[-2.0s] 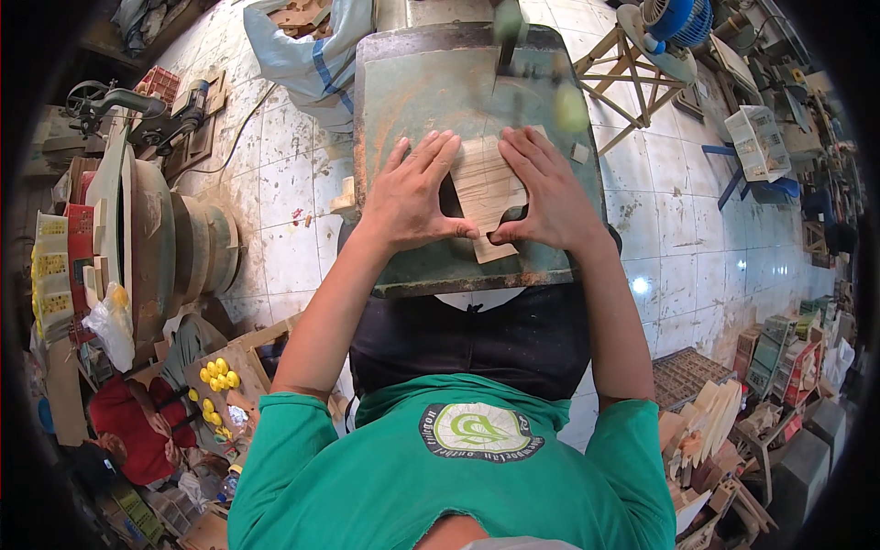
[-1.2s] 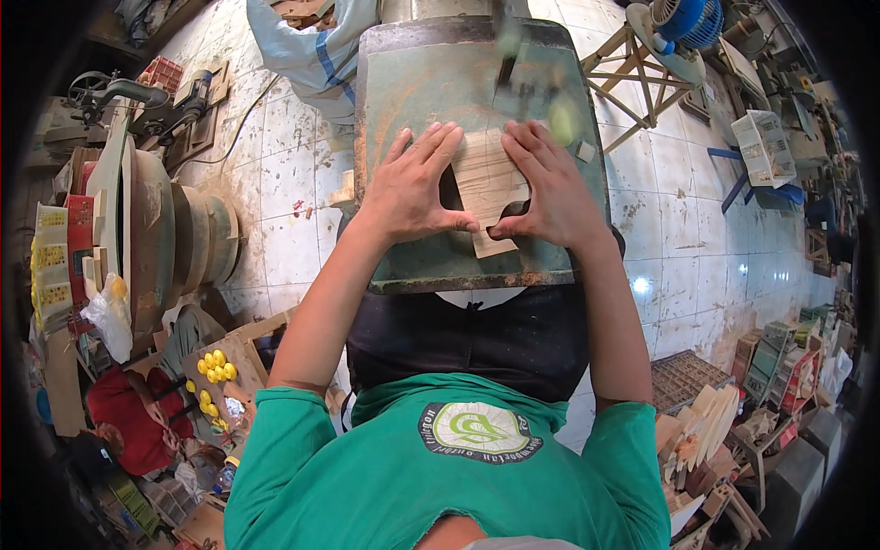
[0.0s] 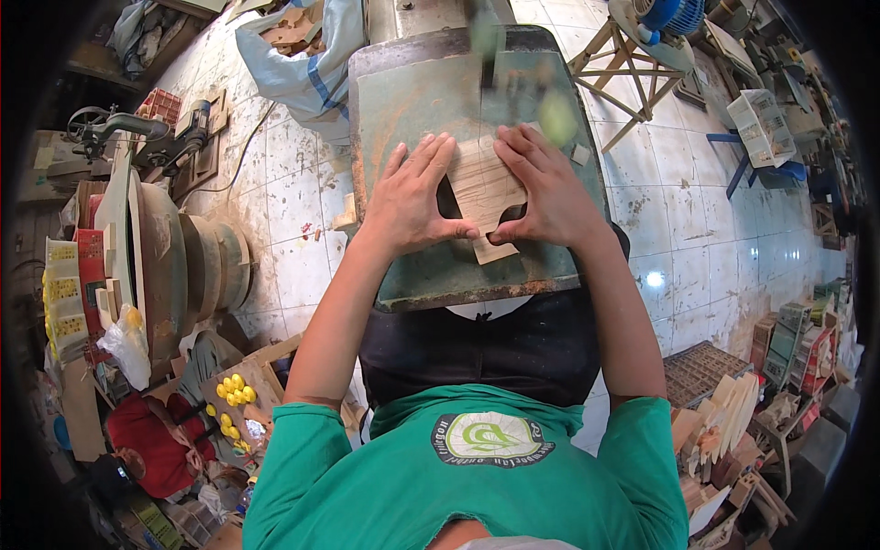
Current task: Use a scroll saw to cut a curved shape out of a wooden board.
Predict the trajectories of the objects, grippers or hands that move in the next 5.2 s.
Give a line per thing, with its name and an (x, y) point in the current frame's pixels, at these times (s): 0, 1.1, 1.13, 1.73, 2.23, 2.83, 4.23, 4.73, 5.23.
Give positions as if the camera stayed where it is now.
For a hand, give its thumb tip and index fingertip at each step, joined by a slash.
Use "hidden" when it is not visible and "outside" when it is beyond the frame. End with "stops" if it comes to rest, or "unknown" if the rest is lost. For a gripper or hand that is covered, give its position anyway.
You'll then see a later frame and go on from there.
wooden board with curved cutouts: (483, 184) (484, 180) (485, 181) (483, 177) (482, 173) (482, 170) (479, 158) stops
right hand: (498, 232)/(500, 143) (501, 231)/(499, 141) (502, 231)/(499, 141) (499, 226)/(499, 137) (501, 221)/(498, 133) (498, 217)/(497, 130) (490, 207)/(498, 118) (489, 203)/(500, 118) (488, 199)/(498, 117)

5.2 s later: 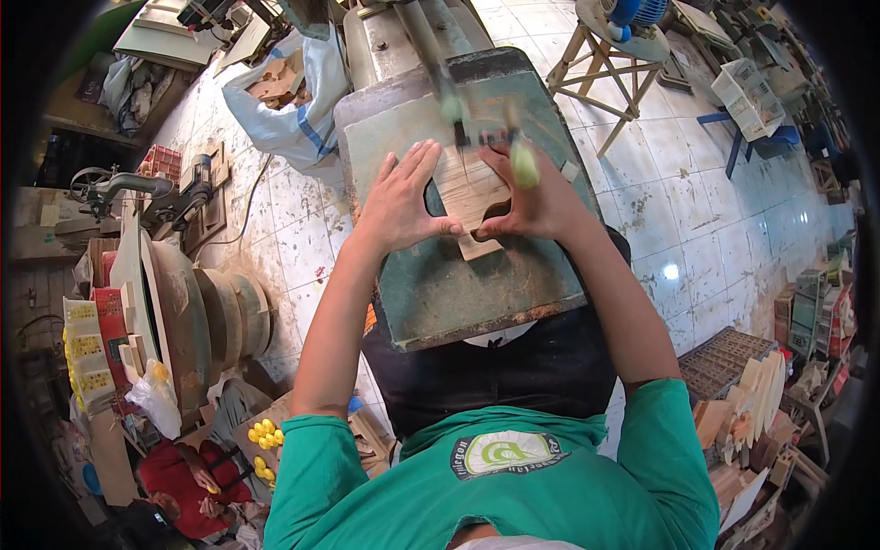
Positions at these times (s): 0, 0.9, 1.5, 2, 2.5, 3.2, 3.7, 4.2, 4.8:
wooden board with curved cutouts: (469, 186) (467, 178) (464, 176) (458, 168) (462, 166) (459, 167) stops
left hand: (462, 238)/(431, 143) (468, 231)/(426, 142) (474, 222)/(424, 147) (483, 217)/(409, 163) (455, 206)/(436, 163) (456, 208)/(435, 167) (459, 209)/(433, 172) (466, 211)/(427, 178) (459, 202)/(426, 168)
right hand: (485, 231)/(483, 148) (487, 224)/(478, 149) (475, 234)/(484, 175) (492, 231)/(481, 174) (489, 225)/(482, 173) (491, 223)/(482, 185) (496, 212)/(489, 178) stops

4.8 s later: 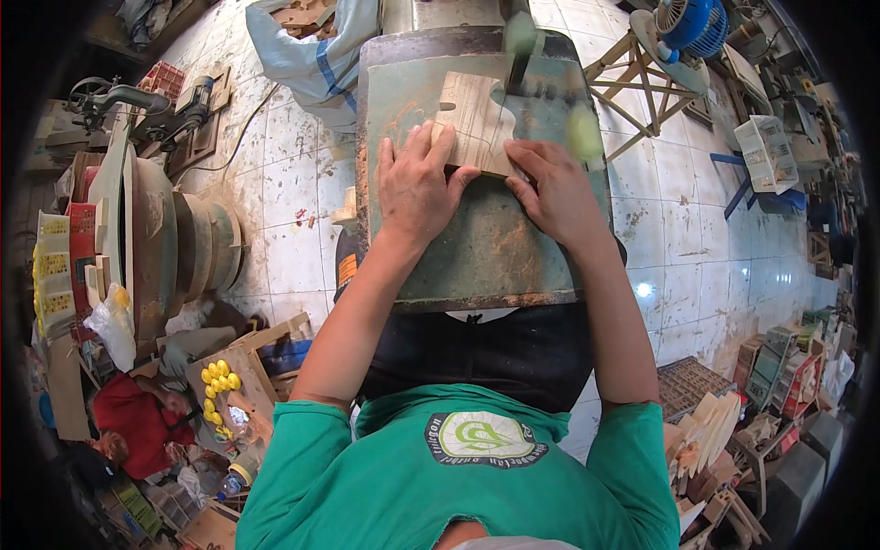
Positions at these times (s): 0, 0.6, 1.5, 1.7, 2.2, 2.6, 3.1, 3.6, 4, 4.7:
wooden board with curved cutouts: (476, 131) (485, 131) (492, 142) (492, 141) (496, 142) (495, 144) (493, 139) (476, 107) (425, 76) (396, 61)
flat dinosaur-shaped template: hidden hidden hidden hidden hidden hidden hidden (683, 470) (683, 470) (670, 457)
left hand: (473, 169)/(447, 127) (475, 175)/(453, 131) (486, 181)/(457, 110) (484, 180)/(461, 108) (499, 183)/(457, 120) (493, 185)/(455, 121) (487, 182)/(462, 123) (453, 139)/(424, 95) (427, 112)/(400, 75) (399, 89)/(382, 58)
right hand: (510, 183)/(509, 148) (500, 191)/(509, 155) (517, 213)/(513, 144) (516, 213)/(509, 143) (512, 216)/(519, 134) (513, 217)/(511, 154) (504, 217)/(511, 157) (481, 191)/(500, 152) (694, 422)/(691, 420) (659, 459)/(659, 460)

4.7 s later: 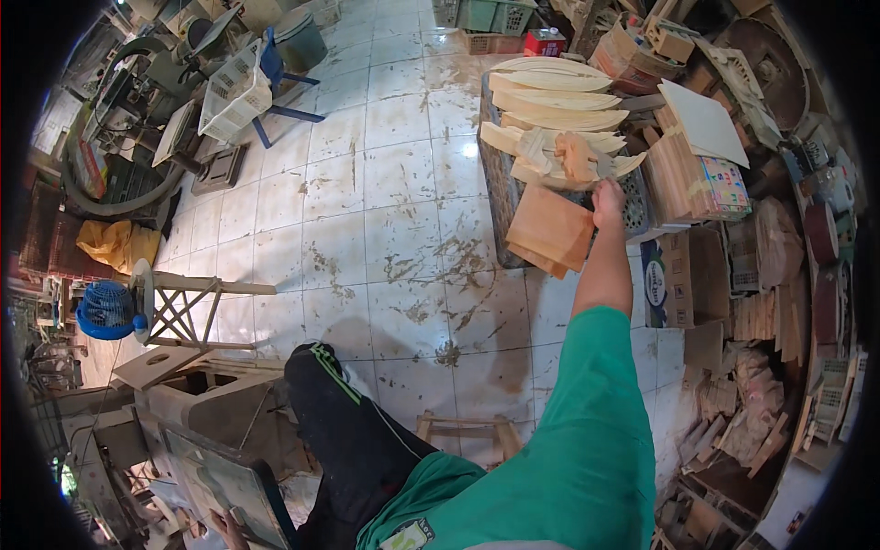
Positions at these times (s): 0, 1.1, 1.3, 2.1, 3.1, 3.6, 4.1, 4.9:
wooden board with curved cutouts: (206, 502) (224, 511) (225, 502) (221, 485) (221, 487) (209, 494) (217, 485) (224, 492)
flat dinosaur-shaped template: (597, 162) (264, 272) (162, 326) outside (126, 468) (570, 238) (516, 276) hidden
left hand: (219, 507)/(208, 504) (236, 518)/(218, 514) (241, 509)/(220, 509) (238, 491)/(220, 496) (238, 497)/(220, 500) (226, 502)/(212, 501) (238, 498)/(220, 501) (239, 494)/(218, 499)
right hand: (599, 181)/(603, 176) (330, 266)/(333, 275) (235, 298)/(247, 305) (156, 529)/(164, 518) (193, 382)/(207, 385) (586, 244)/(581, 244) (380, 299)/(378, 295) (227, 473)/(215, 488)

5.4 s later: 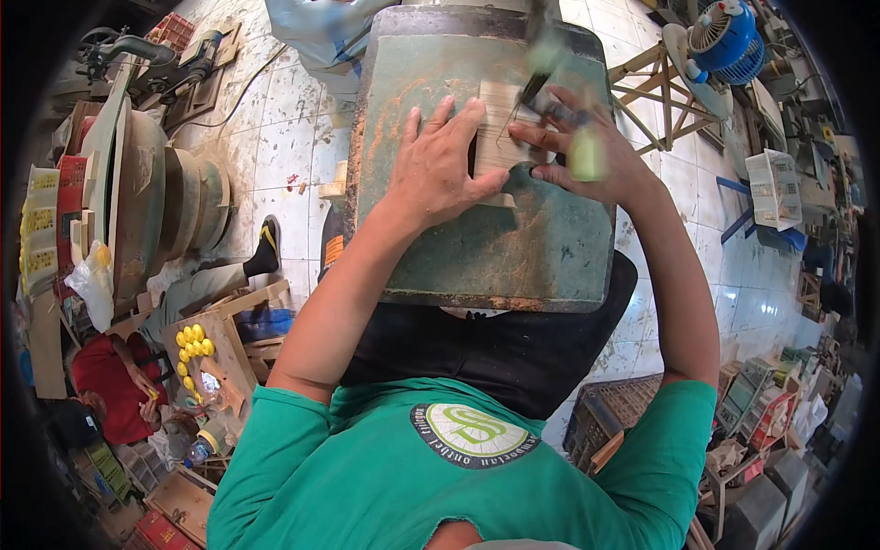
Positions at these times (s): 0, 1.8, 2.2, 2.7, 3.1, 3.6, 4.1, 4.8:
wooden board with curved cutouts: (498, 137) (508, 147) (512, 144) stops
left hand: (499, 175)/(476, 103) (477, 157)/(486, 115) (478, 153)/(492, 113) (473, 154)/(497, 118) (477, 150)/(499, 117) (476, 145)/(499, 115) (476, 142)/(499, 113) (477, 138)/(502, 111)
right hand: (539, 175)/(513, 128) (515, 201)/(524, 150) (512, 198)/(524, 147) (508, 202)/(523, 151) (507, 200)/(524, 151) (509, 196)/(524, 146) (506, 193)/(524, 145) (498, 190)/(523, 145)

